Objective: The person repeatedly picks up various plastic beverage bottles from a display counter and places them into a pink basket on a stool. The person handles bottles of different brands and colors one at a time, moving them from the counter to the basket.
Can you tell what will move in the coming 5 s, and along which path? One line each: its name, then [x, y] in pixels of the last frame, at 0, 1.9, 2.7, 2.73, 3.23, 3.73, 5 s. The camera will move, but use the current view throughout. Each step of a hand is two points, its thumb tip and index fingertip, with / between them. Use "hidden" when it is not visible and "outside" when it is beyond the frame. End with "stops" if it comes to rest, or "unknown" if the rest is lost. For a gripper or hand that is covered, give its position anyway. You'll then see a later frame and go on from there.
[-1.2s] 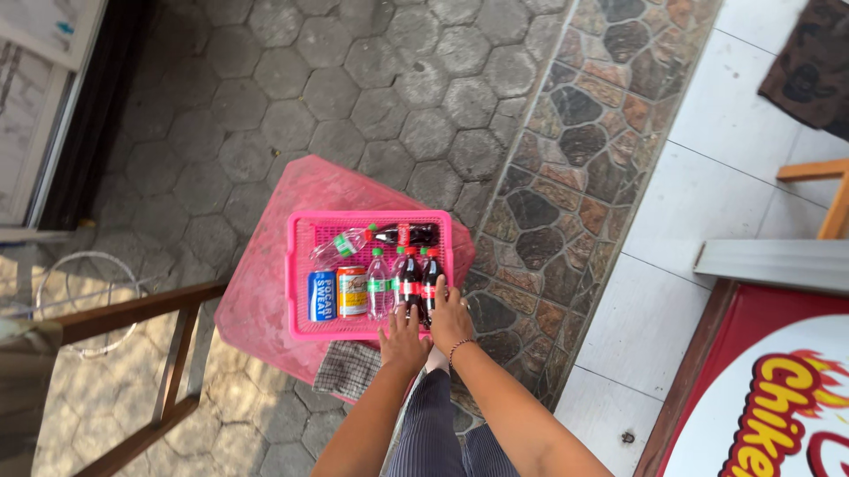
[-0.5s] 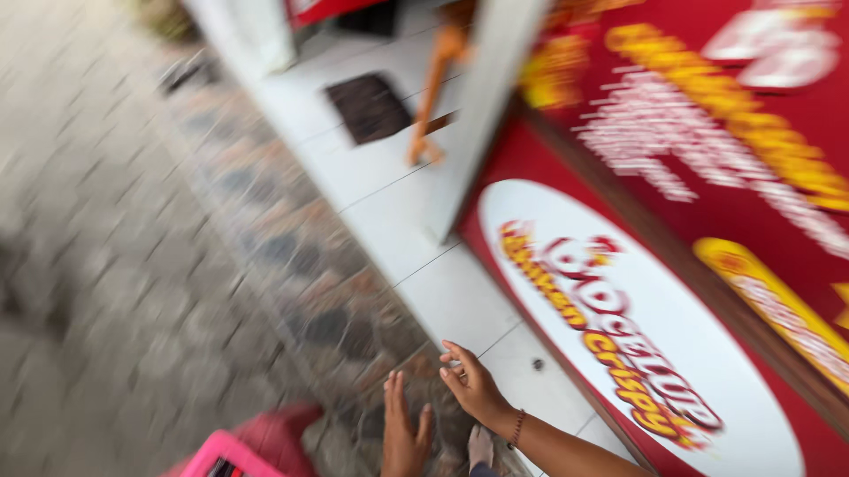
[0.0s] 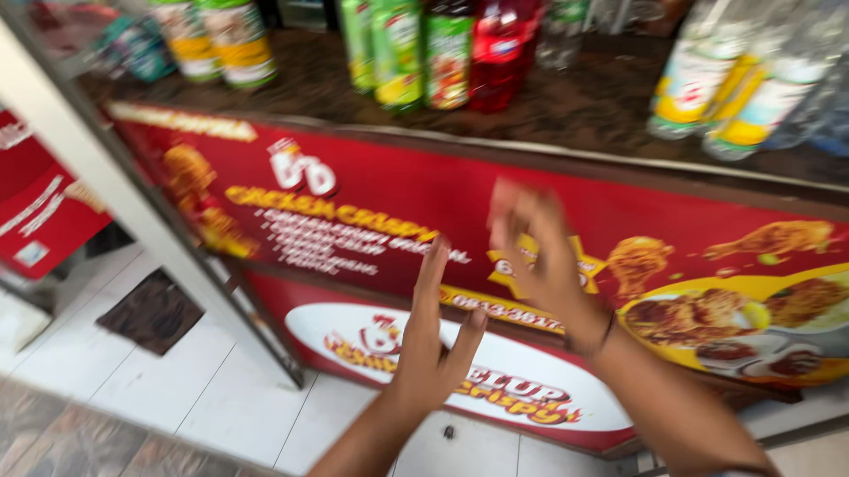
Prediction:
clear bottle with green cap: [562, 32] outside outside outside outside stops
red soda bottle with blue cap: [497, 53] hidden hidden hidden hidden hidden [453, 131]
left hand: [478, 312]/[440, 250] outside outside outside outside outside [413, 293]/[361, 234]
right hand: [496, 229]/[500, 190] outside outside outside outside outside [439, 150]/[461, 85]

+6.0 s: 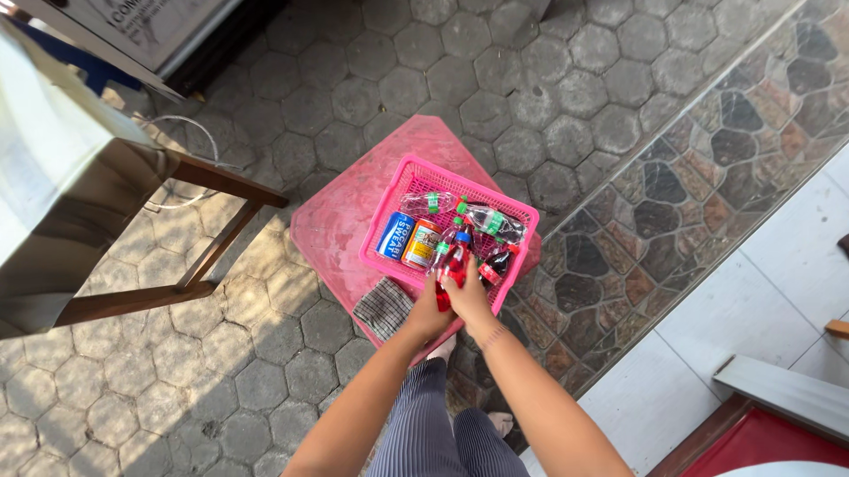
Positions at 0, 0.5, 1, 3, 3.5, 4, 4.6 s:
red soda bottle with blue cap: [452, 269] [442, 239] [424, 245] stops
red soda bottle with blue cap: hidden hidden hidden outside [494, 288] [416, 238] [402, 227]
left hand: [463, 307]/[442, 268] [439, 280]/[426, 246] [502, 329]/[499, 299] outside [495, 327]/[480, 283] [416, 269]/[396, 237] [387, 257]/[378, 232]
right hand: [446, 278]/[473, 255] [429, 277]/[433, 271] [511, 334]/[508, 321] unknown

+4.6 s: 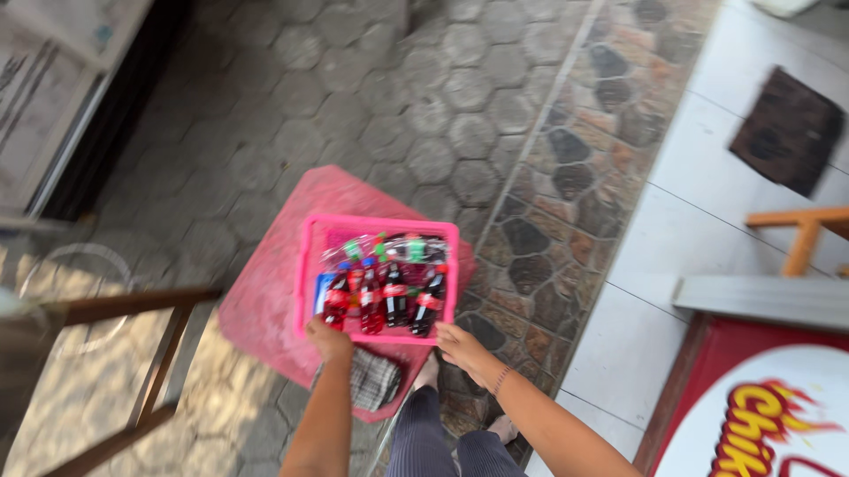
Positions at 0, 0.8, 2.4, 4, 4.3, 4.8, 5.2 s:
red soda bottle with blue cap: hidden hidden outside [335, 236] stops
left hand: [335, 327]/[317, 306] outside outside [375, 315]/[363, 297] [463, 312]/[456, 281] outside unknown
right hand: [440, 341]/[438, 327] outside outside [388, 270]/[386, 245] [494, 330]/[503, 303] outside unknown

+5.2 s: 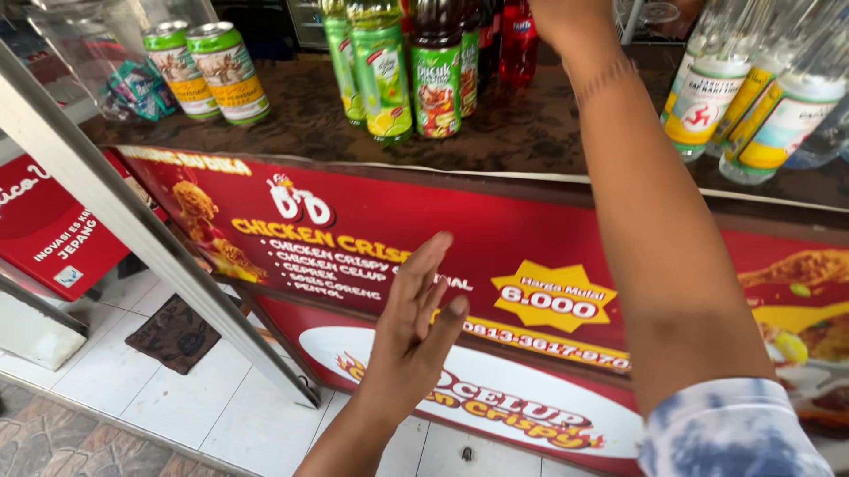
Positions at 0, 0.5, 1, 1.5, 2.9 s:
red soda bottle with blue cap: [519, 40] [520, 32] [384, 213] outside outside
left hand: [458, 304]/[438, 243] [482, 263]/[462, 212] [442, 302]/[418, 243] outside outside

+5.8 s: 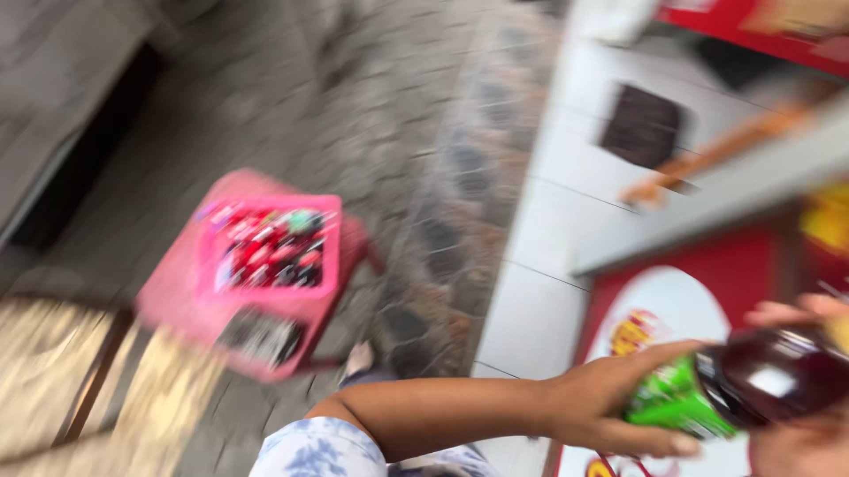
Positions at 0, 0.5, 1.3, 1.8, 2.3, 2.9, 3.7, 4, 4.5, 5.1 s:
dark tea bottle with green label and yellow cap: [736, 384] [274, 267] [153, 223] [165, 221] [134, 230] stops
dark tea bottle with green label and yellow cap: hidden hidden hidden hidden hidden hidden hidden hidden outside [242, 284]
left hand: [678, 454]/[692, 350] [313, 297]/[282, 275] [171, 268]/[145, 268] [170, 245]/[155, 242] [235, 292]/[221, 282] [568, 419]/[603, 376] unknown
right hand: [842, 365]/[833, 315] [281, 284]/[289, 252] [173, 239]/[163, 215] [184, 237]/[178, 209] [325, 275]/[330, 249] [654, 449]/[733, 452] unknown

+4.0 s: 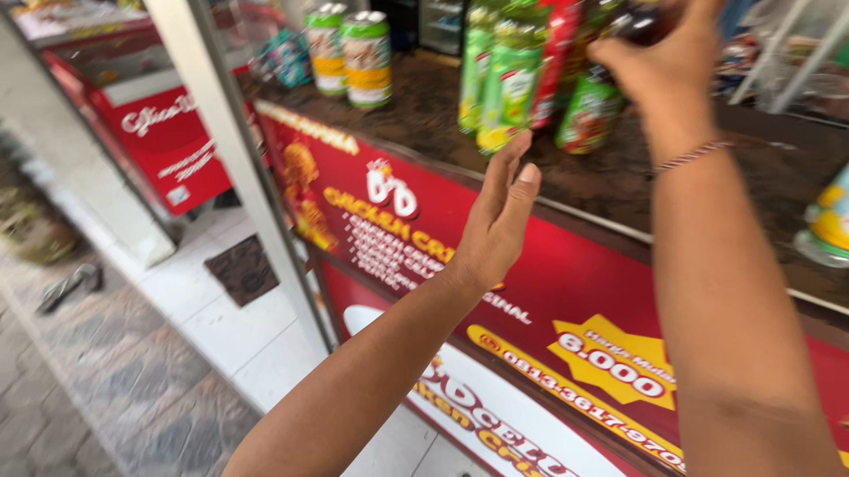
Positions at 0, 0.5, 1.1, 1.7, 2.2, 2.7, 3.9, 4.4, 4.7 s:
dark tea bottle with green label and yellow cap: [608, 77] [315, 330] outside outside outside outside stops
left hand: [533, 171]/[529, 133] [340, 404]/[277, 340] outside outside outside outside [503, 300]/[492, 232] [414, 298]/[395, 243] [293, 380]/[191, 328]

